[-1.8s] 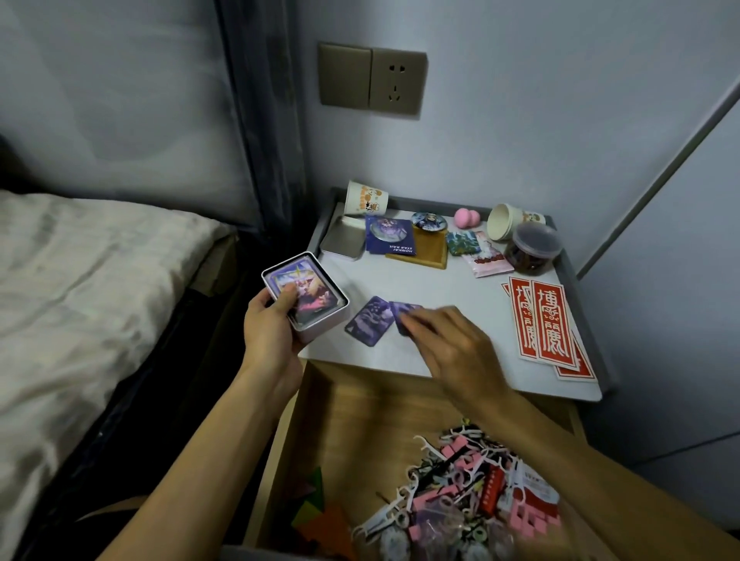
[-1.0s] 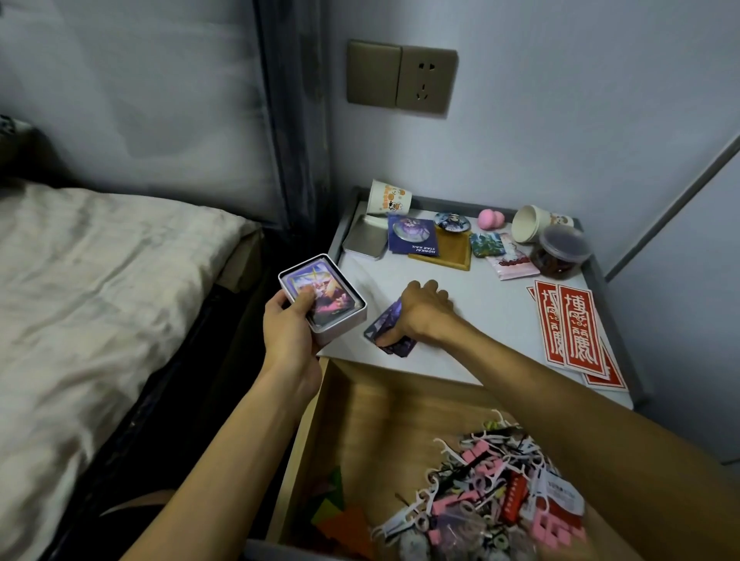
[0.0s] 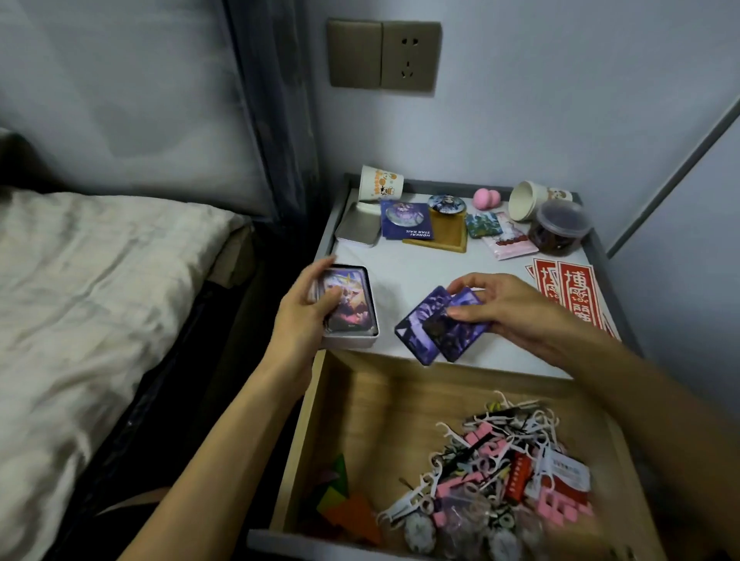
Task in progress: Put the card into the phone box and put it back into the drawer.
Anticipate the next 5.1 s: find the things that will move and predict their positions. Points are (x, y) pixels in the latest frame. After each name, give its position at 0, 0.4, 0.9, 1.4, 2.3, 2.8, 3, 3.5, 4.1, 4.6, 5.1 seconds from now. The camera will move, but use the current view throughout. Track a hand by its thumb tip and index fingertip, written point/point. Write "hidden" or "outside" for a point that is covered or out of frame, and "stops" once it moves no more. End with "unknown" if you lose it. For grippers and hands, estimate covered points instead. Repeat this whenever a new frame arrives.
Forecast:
purple illustrated cards: (441, 325) (468, 353) (464, 348) (459, 352) (454, 359) (447, 345) (446, 346) (445, 346) (439, 343) (436, 337) (400, 317)
white tin box base: (347, 305) (436, 382) (441, 369) (445, 370) (451, 369) (444, 355) (444, 356) (442, 357) (438, 352) (434, 343) (397, 316)
left hand: (338, 289)/(339, 258) (442, 334)/(461, 353) (445, 332)/(457, 342) (447, 336)/(430, 294) (452, 344)/(448, 317) (442, 332)/(438, 306) (442, 334)/(436, 306) (441, 336)/(432, 308) (436, 333)/(425, 305) (435, 335)/(418, 296) (399, 313)/(374, 274)
right hand: (446, 319)/(443, 297) (471, 341)/(465, 322) (477, 344)/(469, 318) (472, 352)/(469, 331) (452, 340)/(459, 319) (441, 375)/(445, 309) (440, 375)/(447, 308) (438, 376)/(436, 309) (432, 370)/(440, 308) (431, 364)/(433, 302) (374, 280)/(385, 264)

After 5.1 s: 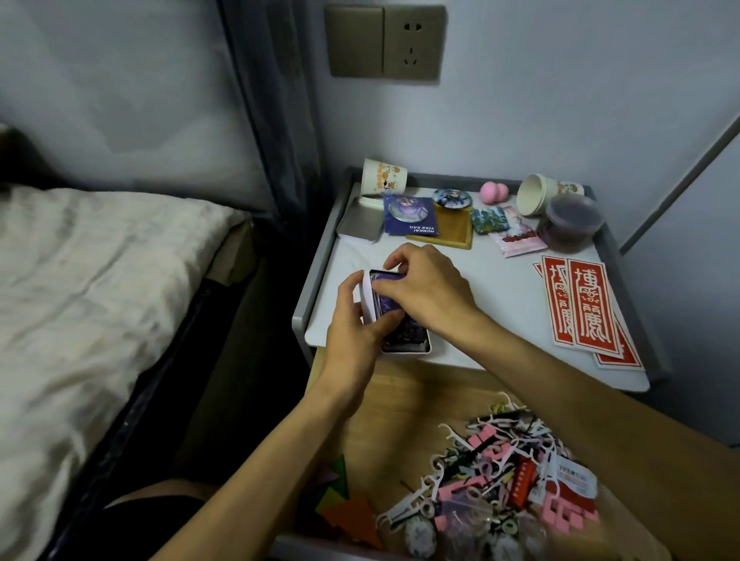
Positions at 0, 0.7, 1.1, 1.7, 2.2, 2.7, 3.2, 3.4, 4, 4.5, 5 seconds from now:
purple illustrated cards: (399, 317) (301, 272) (298, 264) (420, 320) (417, 329) (412, 319) hidden hidden hidden hidden hidden
white tin box base: (395, 316) (299, 276) (296, 270) (423, 329) (431, 348) (419, 338) (411, 334) (414, 342) (415, 341) (409, 333) (386, 386)
white tin lid with picture: (361, 220) (349, 218) (352, 250) (475, 318) (455, 331) (451, 325) (442, 320) (439, 322) (435, 329) (415, 323) (389, 379)
left hand: (398, 313)/(372, 272) (297, 271)/(268, 257) (294, 263)/(265, 250) (422, 323)/(403, 288) (435, 331)/(415, 301) (430, 324)/(405, 296) (413, 316)/(433, 314) (406, 303)/(437, 308) (419, 311)/(431, 316) (365, 271)/(378, 289) (365, 309)/(364, 355)
right hand: (372, 278)/(384, 261) (353, 237)/(363, 224) (368, 255)/(374, 259) (509, 277)/(485, 294) (442, 323)/(469, 288) (424, 346)/(457, 289) (421, 346)/(457, 283) (419, 348)/(449, 287) (415, 356)/(449, 288) (437, 342)/(430, 328) (411, 379)/(398, 383)

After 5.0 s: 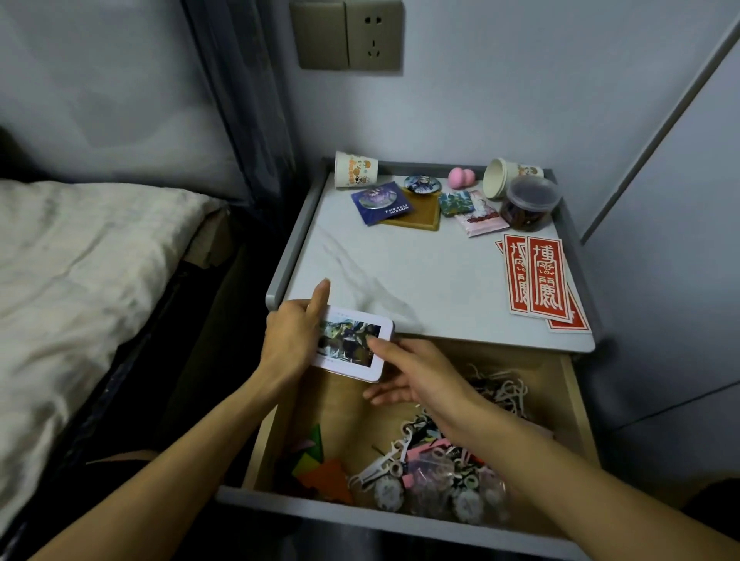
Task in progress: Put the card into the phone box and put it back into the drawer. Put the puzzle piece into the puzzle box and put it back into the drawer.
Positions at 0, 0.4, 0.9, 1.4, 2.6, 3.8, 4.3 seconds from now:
white tin box base: (347, 349) (346, 391) (333, 371) (335, 370) stops
white tin lid with picture: (349, 342) (347, 382) (332, 365) (335, 366) (337, 372) stops
square wooden puzzle tray: (419, 209) (419, 209) (419, 209) (419, 209) (406, 231) (386, 300) (293, 286)
left hand: (328, 282)/(330, 325) (298, 328)/(265, 353) (274, 356)/(278, 367) (273, 361)/(277, 372) (361, 265)/(356, 234) (384, 299)/(388, 307) (273, 293)/(262, 291)
right hand: (369, 342)/(360, 348) (366, 381)/(366, 398) (349, 364)/(355, 369) (350, 367)/(359, 364) (397, 261)/(393, 242) (391, 327)/(391, 307) (319, 471)/(313, 430)

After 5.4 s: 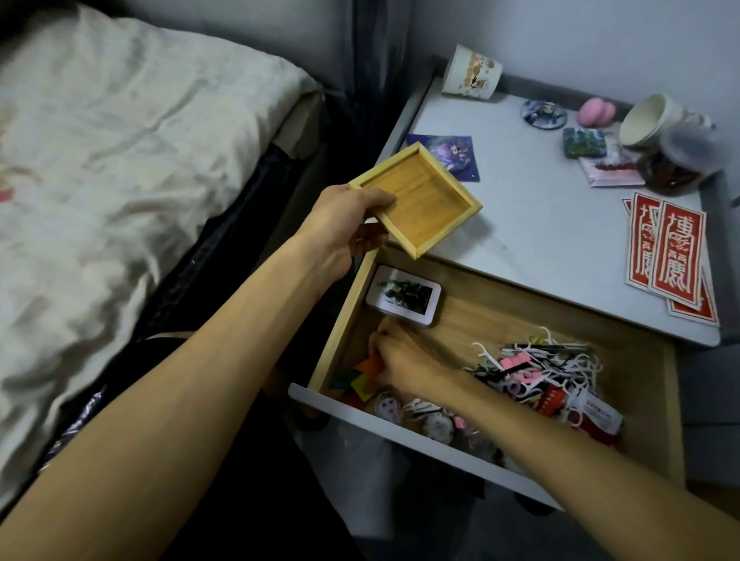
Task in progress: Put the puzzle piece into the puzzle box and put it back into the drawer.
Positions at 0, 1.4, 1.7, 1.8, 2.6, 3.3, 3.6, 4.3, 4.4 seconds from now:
square wooden puzzle tray: (415, 199) (510, 232) (517, 248) (518, 262) (508, 257) (510, 255) (528, 220) (520, 246) (523, 248)
large green triangle piece: (349, 376) (495, 247) (543, 224) (514, 252) (483, 274) (482, 284) (485, 242) (478, 255) (480, 258)
large orange triangle piece: (370, 365) (578, 254) (632, 237) (576, 258) (586, 247) (582, 272) (586, 280) (545, 257) (535, 264)
left hand: (393, 194)/(381, 191) (473, 221)/(486, 239) (479, 221)/(487, 235) (478, 230)/(486, 246) (494, 274)/(489, 242) (490, 280)/(497, 245) (497, 234)/(481, 223) (492, 264)/(494, 249) (495, 269)/(497, 252)
right hand: (365, 383)/(375, 356) (546, 251)/(542, 235) (595, 230)/(594, 210) (563, 257)/(559, 236) (554, 247)/(549, 233) (556, 239)/(551, 222) (572, 231)/(567, 227) (531, 256)/(538, 233) (520, 259)/(522, 238)

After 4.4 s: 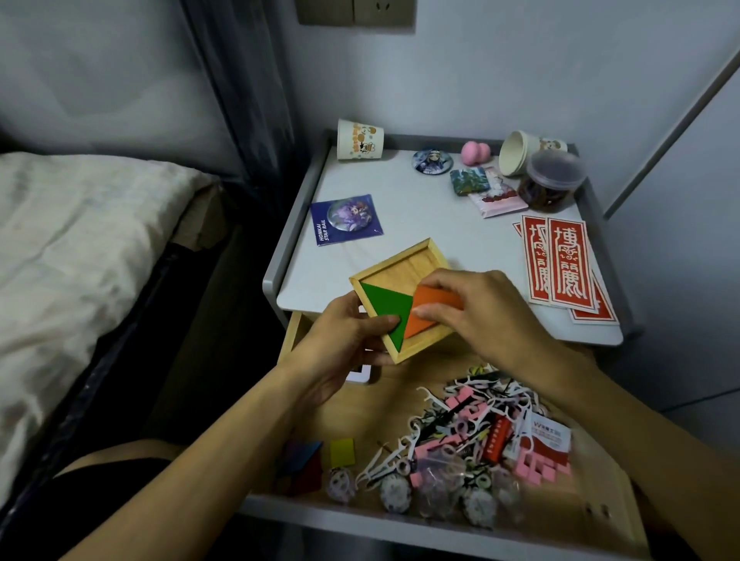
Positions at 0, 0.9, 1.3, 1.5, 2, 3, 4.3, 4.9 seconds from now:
square wooden puzzle tray: (409, 300) (396, 284) (326, 266) (255, 251) (259, 248) (266, 250) (284, 254) (397, 312)
large green triangle piece: (390, 309) (371, 292) (298, 275) (229, 266) (234, 262) (240, 261) (255, 260) (366, 303)
large orange triangle piece: (430, 309) (407, 304) (341, 288) (279, 266) (281, 261) (287, 260) (303, 267) (398, 335)
red triangle piece: (308, 477) (308, 477) (308, 477) (308, 477) (308, 477) (308, 477) (335, 399) (419, 281)
blue parallelogram piece: (301, 457) (301, 457) (301, 457) (301, 457) (301, 457) (327, 414) (335, 420) (335, 420)
left hand: (397, 320)/(399, 303) (384, 304)/(384, 285) (328, 287)/(323, 265) (268, 267)/(260, 252) (266, 263)/(257, 251) (270, 262)/(258, 251) (287, 267)/(277, 254) (391, 324)/(388, 307)
right hand: (411, 309)/(411, 288) (428, 281)/(424, 278) (363, 264)/(362, 269) (338, 336)/(336, 337) (336, 417)/(319, 407) (340, 418)/(326, 399) (330, 410)/(335, 413) (425, 276)/(419, 275)

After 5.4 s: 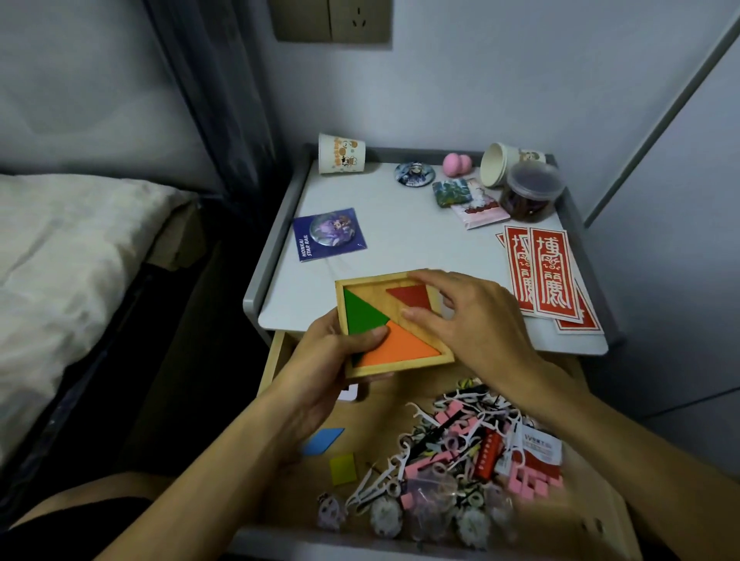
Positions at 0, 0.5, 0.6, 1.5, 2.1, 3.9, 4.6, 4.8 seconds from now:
square wooden puzzle tray: (392, 324) (387, 329) (378, 325) (383, 334) (362, 316) (261, 283) (369, 340) (380, 338)
large green triangle piece: (362, 315) (356, 318) (348, 313) (354, 318) (331, 304) (225, 279) (341, 320) (355, 318)
large orange triangle piece: (397, 348) (387, 355) (379, 349) (378, 359) (358, 340) (269, 306) (363, 364) (375, 361)
red triangle piece: (413, 296) (406, 303) (395, 297) (398, 311) (378, 295) (229, 273) (388, 335) hidden
small dark purple triangle piece: (454, 292) (458, 286) (454, 292) (413, 353) (393, 339) (300, 291) (400, 365) (412, 364)
yellow square piece: (342, 468) (342, 468) (342, 468) (342, 468) (342, 468) hidden (409, 300) (409, 330)
small pink triangle piece: (287, 457) (287, 457) (287, 457) (287, 457) (287, 457) hidden (384, 305) (384, 321)
left hand: (389, 335)/(387, 319) (380, 341)/(377, 318) (371, 336)/(370, 315) (377, 342)/(370, 314) (351, 328)/(350, 307) (264, 284)/(247, 275) (364, 342)/(357, 321) (376, 340)/(371, 321)
right hand: (401, 308)/(410, 264) (415, 281)/(423, 271) (445, 259)/(423, 281) (408, 342)/(398, 337) (395, 325)/(387, 303) (286, 442)/(290, 447) (388, 309)/(386, 302) (398, 316)/(391, 321)

